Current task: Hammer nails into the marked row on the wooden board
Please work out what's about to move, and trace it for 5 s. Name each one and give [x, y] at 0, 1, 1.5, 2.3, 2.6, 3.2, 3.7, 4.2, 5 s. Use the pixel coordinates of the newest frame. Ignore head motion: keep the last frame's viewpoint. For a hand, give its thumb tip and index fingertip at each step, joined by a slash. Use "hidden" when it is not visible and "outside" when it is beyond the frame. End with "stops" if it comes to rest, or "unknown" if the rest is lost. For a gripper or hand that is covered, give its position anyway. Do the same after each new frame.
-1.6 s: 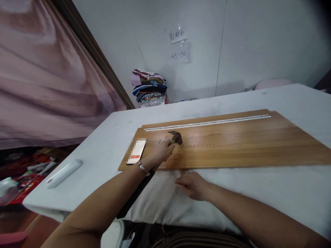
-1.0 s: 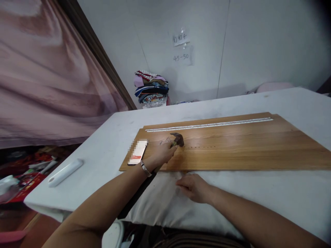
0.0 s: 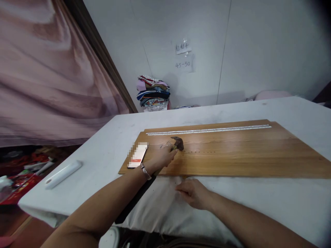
right hand: [181, 193]/[178, 197] [181, 196]/[178, 197] [182, 203]/[177, 202] stops

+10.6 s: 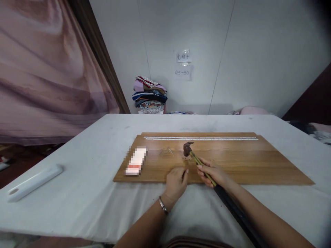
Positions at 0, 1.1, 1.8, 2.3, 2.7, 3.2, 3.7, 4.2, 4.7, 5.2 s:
claw hammer with yellow and black handle: [215, 185] [207, 186] stops
left hand: [187, 172]/[188, 175] [182, 170]/[183, 172] stops
right hand: [197, 166]/[192, 156] [189, 167]/[187, 162] [190, 167]/[188, 162] [190, 167]/[187, 160] stops

